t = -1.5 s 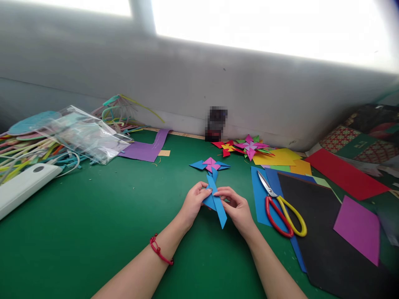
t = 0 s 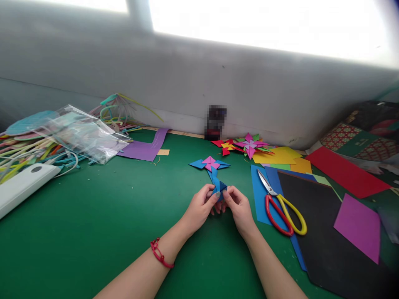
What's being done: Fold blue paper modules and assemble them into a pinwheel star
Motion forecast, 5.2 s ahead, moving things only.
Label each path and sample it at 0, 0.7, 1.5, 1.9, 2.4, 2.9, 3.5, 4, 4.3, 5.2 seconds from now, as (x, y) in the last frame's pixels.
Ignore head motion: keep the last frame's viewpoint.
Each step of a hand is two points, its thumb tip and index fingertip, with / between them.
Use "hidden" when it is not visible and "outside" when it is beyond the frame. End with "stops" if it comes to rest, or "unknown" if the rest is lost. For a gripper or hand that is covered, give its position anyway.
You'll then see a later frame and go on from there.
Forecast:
folded blue paper module: (219, 190) (219, 194) (215, 197) (214, 198) (214, 199) stops
right hand: (224, 193)/(224, 200) (223, 192)/(221, 194) (220, 194)/(218, 192) (219, 195)/(217, 193) (219, 195)/(217, 194) (219, 195)/(216, 195) (217, 196)/(215, 196) (216, 197)/(217, 205) (216, 197)/(217, 205) (217, 198)/(214, 202)

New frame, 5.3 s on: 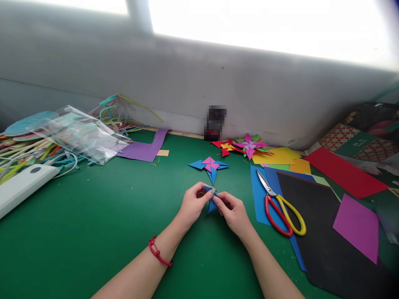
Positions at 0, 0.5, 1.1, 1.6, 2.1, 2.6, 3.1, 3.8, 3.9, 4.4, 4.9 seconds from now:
left hand: (214, 191)/(214, 192) (215, 192)/(214, 194) (214, 189)/(212, 192) (213, 189)/(212, 192) (215, 191)/(215, 193) (214, 191)/(213, 193) (215, 191)/(214, 193) (215, 191)/(214, 193) (215, 191)/(214, 193) (215, 191)/(214, 194) (208, 184)/(214, 192)
right hand: (216, 198)/(213, 203) (218, 197)/(219, 211) (215, 198)/(214, 217) (215, 199)/(215, 218) (213, 201)/(215, 223) stops

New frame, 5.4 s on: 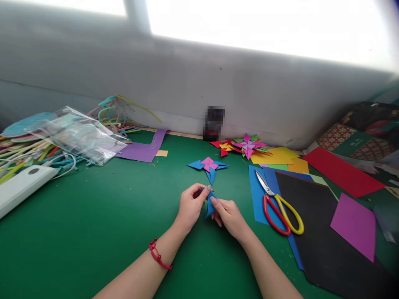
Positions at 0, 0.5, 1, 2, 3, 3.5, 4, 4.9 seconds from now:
folded blue paper module: (210, 203) (219, 193) (221, 196) (216, 194) (214, 200) (214, 203) (214, 199) (216, 198)
left hand: (210, 187)/(211, 192) (212, 189)/(214, 188) (218, 195)/(220, 202) (213, 192)/(214, 201) (216, 192)/(216, 205) (216, 196)/(218, 200) (212, 194)/(212, 202) (215, 195)/(214, 202)
right hand: (213, 199)/(215, 218) (224, 191)/(222, 193) (224, 191)/(222, 196) (220, 191)/(220, 199) (222, 194)/(222, 203) (220, 196)/(222, 205) (216, 201)/(217, 201) (220, 193)/(222, 201)

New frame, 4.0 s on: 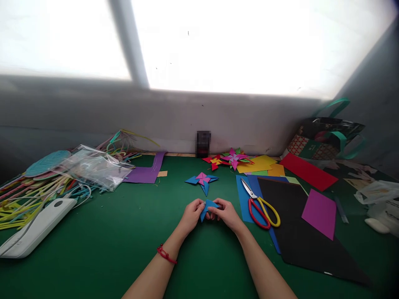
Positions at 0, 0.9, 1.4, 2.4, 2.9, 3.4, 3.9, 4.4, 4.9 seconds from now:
right hand: (210, 208)/(211, 209) (212, 201)/(215, 208) (213, 201)/(213, 208) (214, 199)/(212, 207) (215, 199)/(214, 211) (213, 200)/(214, 210) (215, 199)/(215, 212) (214, 200)/(215, 215) (212, 202)/(215, 213)

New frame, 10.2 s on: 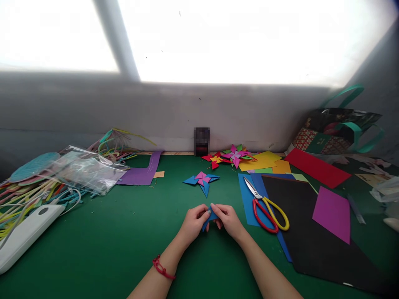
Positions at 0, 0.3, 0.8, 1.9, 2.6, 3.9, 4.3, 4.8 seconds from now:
folded blue paper module: (211, 215) (214, 209) (214, 215) (213, 211) (215, 209) stops
left hand: (211, 211)/(211, 220) (211, 208)/(213, 213) (211, 211)/(213, 218) (208, 206)/(209, 218) (210, 208)/(215, 228) (209, 207)/(216, 226) (204, 202)/(215, 219) (212, 211)/(216, 221)
right hand: (213, 205)/(215, 221) (217, 201)/(217, 216) (214, 205)/(217, 217) (216, 203)/(219, 214) (217, 201)/(221, 212) (219, 198)/(221, 211) (218, 200)/(221, 212) (222, 196)/(220, 196)

